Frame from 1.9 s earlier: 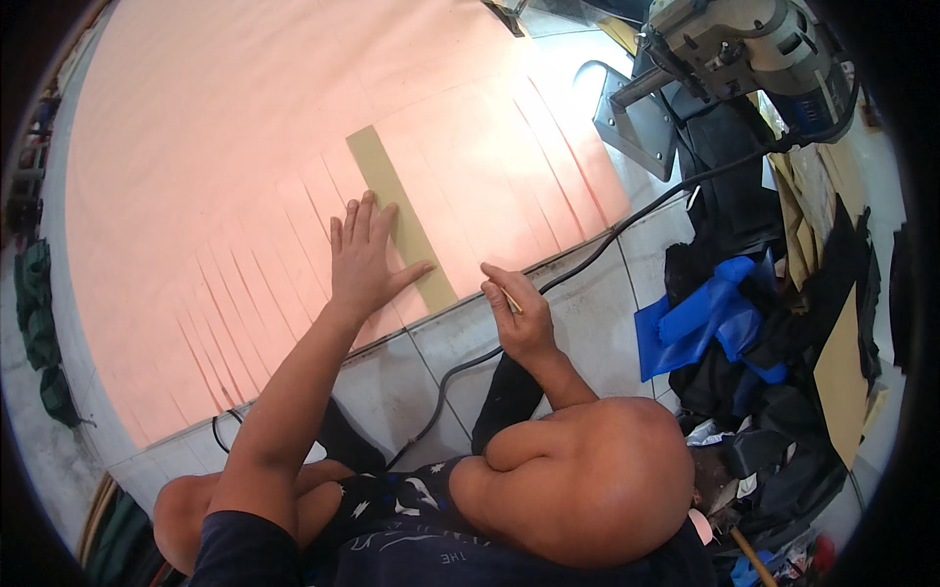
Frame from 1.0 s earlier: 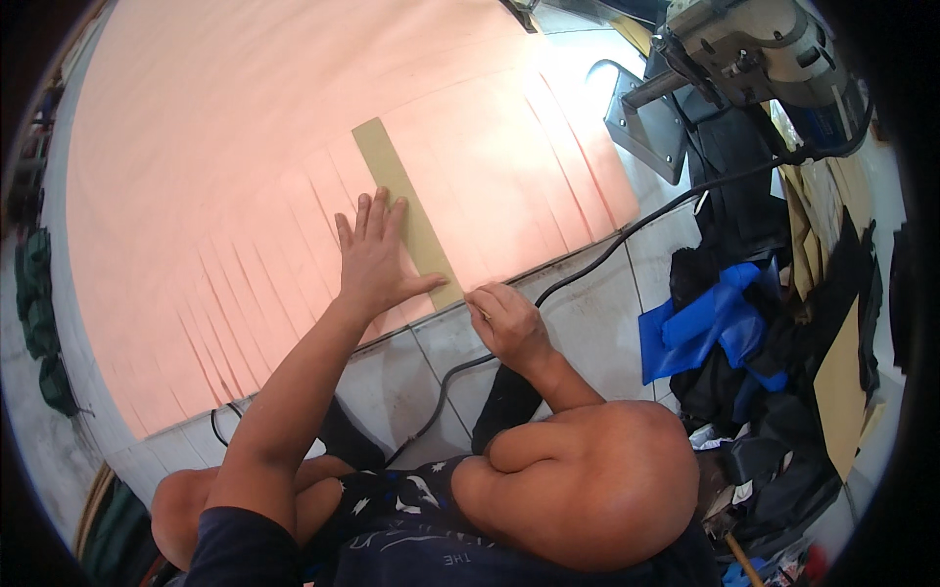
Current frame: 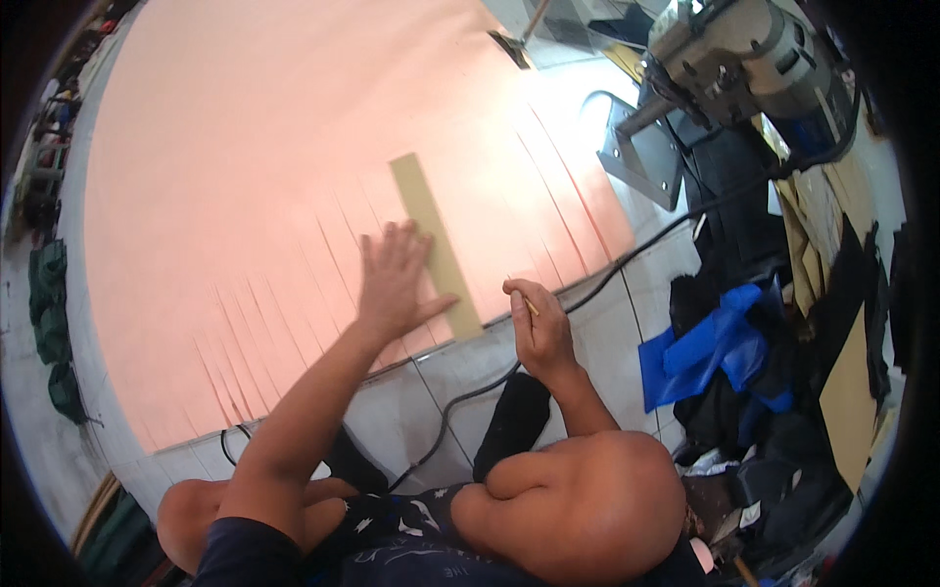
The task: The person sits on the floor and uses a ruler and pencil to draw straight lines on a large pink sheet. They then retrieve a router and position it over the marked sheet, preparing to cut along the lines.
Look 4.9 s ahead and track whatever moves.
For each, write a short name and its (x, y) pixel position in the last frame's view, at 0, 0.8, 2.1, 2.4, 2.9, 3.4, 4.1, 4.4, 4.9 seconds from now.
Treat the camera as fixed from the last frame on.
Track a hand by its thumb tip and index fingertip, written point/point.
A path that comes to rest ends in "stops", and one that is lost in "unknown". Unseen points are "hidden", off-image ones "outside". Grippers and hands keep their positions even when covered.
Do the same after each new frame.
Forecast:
tan cardboard ruler strip: (438, 247) (459, 225) (467, 225) stops
thin yellow pencil: (529, 304) (501, 268) (539, 300) (524, 298) (519, 306) (516, 292) (515, 291) (516, 292) (555, 288)
left hand: (453, 299)/(424, 234) (449, 217)/(429, 172) (452, 220)/(423, 166) (456, 219)/(427, 165) (450, 222)/(424, 166) (452, 223)/(424, 168) (453, 222)/(424, 169) (453, 223)/(424, 169) (474, 249)/(432, 166)
right hand: (515, 298)/(511, 284) (496, 294)/(493, 271) (524, 308)/(527, 288) (514, 310)/(513, 294) (509, 313)/(507, 296) stops

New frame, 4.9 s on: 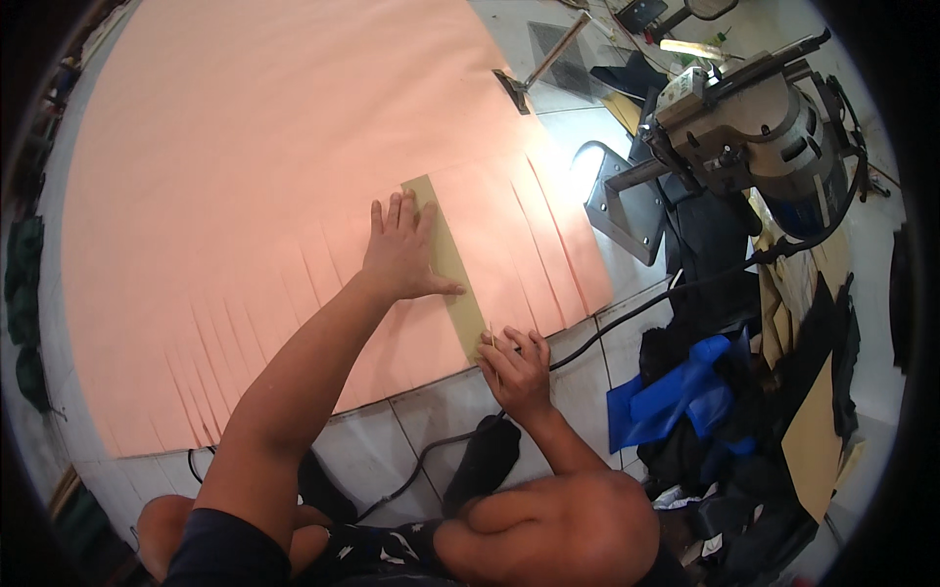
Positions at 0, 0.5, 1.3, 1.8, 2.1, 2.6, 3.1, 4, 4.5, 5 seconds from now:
thin yellow pencil: (532, 336) (574, 335) (538, 254) (490, 191) (453, 175) (437, 199) (440, 201) hidden hidden (545, 371)

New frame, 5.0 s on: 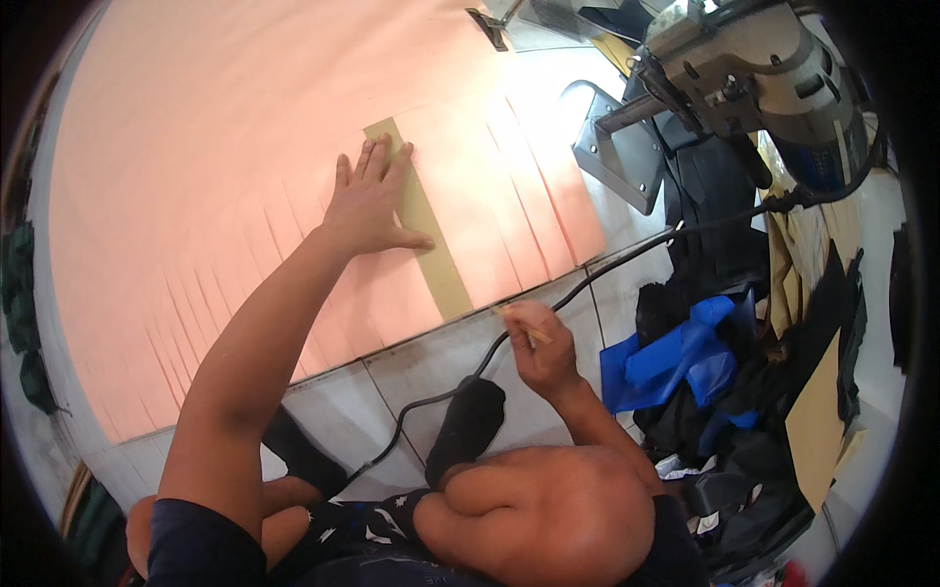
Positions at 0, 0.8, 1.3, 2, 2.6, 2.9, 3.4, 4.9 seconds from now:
tan cardboard ruler strip: (420, 219) (452, 204) (451, 205) (450, 205) (450, 204) (448, 204) (452, 206) (458, 212)
thin yellow pencil: (529, 329) (502, 264) (503, 266) (511, 261) (516, 279) (505, 269) (519, 256) (451, 171)
left hand: (429, 245)/(404, 145) (454, 227)/(420, 149) (453, 229)/(419, 150) (446, 226)/(416, 148) (447, 225)/(421, 145) (447, 227)/(421, 145) (449, 241)/(420, 145) (455, 241)/(437, 137)
right hand: (509, 326)/(505, 314) (490, 299)/(491, 274) (493, 297)/(491, 274) (501, 296)/(503, 272) (502, 299)/(504, 273) (495, 301)/(496, 279) (510, 246)/(505, 221) (460, 176)/(453, 166)

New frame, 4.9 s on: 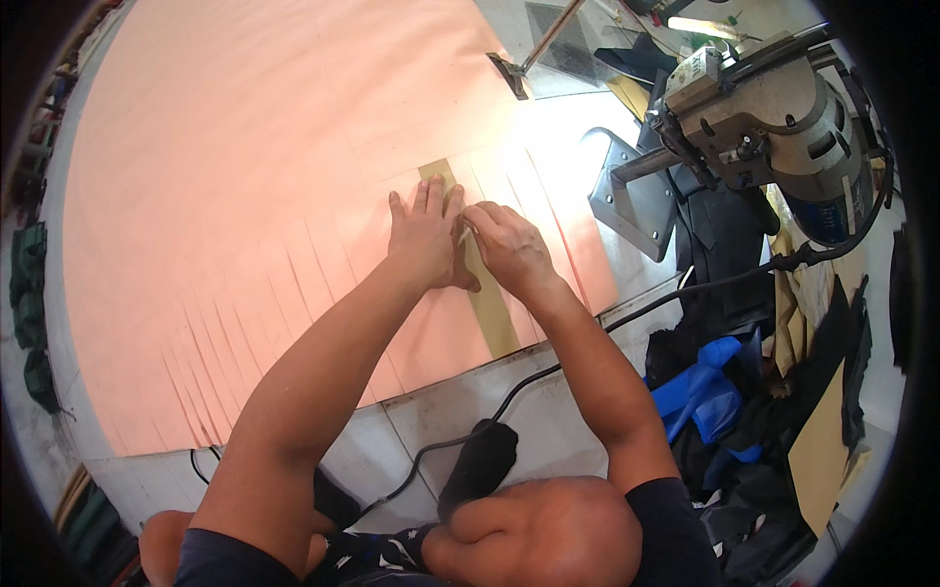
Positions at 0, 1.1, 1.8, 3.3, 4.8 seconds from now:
tan cardboard ruler strip: (474, 263) (447, 291) (440, 314) (513, 368) (564, 256)
thin yellow pencil: (468, 223) (596, 370) (492, 369) hidden hidden
left hand: (471, 291)/(454, 187) (455, 309)/(434, 222) (318, 268)/(324, 222) (344, 247)/(348, 211) (555, 419)/(552, 417)
right hand: (477, 228)/(471, 218) (590, 364)/(577, 354) (476, 382)/(496, 367) (570, 419)/(565, 402) (601, 331)/(597, 326)

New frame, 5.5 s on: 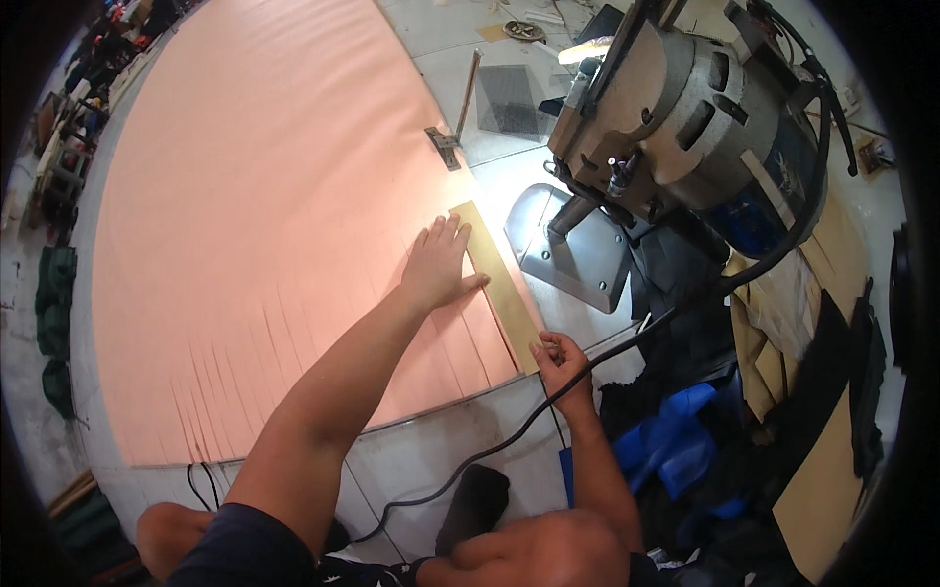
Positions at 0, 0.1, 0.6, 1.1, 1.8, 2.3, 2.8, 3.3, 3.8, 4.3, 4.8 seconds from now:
thin yellow pencil: hidden hidden hidden hidden hidden (564, 286) (495, 205) (489, 217) (502, 246) (515, 278) (532, 304)
left hand: (483, 278)/(465, 225) (484, 280)/(465, 226) (484, 280)/(464, 225) (494, 292)/(460, 223) (500, 305)/(472, 225) (503, 317)/(470, 224) stops
right hand: (535, 348)/(540, 339) (534, 348)/(541, 338) (532, 350)/(540, 340) (531, 351)/(541, 341) (529, 354)/(539, 341) (552, 292)/(551, 288) (491, 207)/(490, 202) (488, 222)/(487, 217) (499, 241)/(496, 236) (511, 276)/(507, 269) (525, 307)/(522, 299)

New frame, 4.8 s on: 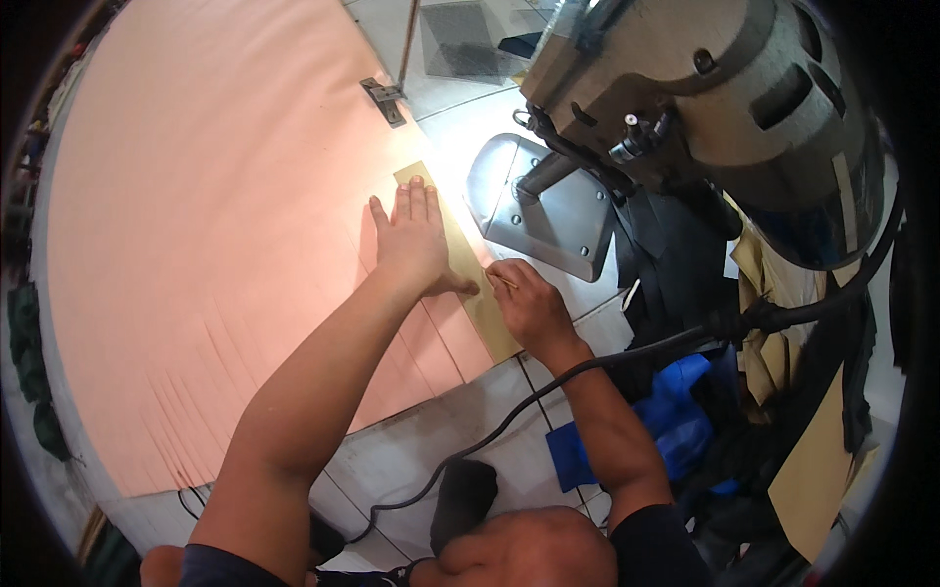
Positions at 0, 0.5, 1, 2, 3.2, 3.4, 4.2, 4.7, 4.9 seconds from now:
tan cardboard ruler strip: hidden hidden hidden (451, 284) (472, 280) (482, 275) (483, 251) (375, 315) (369, 333)
thin yellow pencil: (501, 280) (509, 305) (517, 322) (553, 420) hidden hidden hidden hidden hidden
right hand: (493, 285)/(489, 275) (505, 313)/(500, 305) (516, 333)/(510, 321) (567, 397)/(562, 378) (493, 374)/(528, 351) (500, 371)/(524, 353) (528, 376)/(545, 340) (447, 403)/(463, 357) (442, 405)/(457, 361)

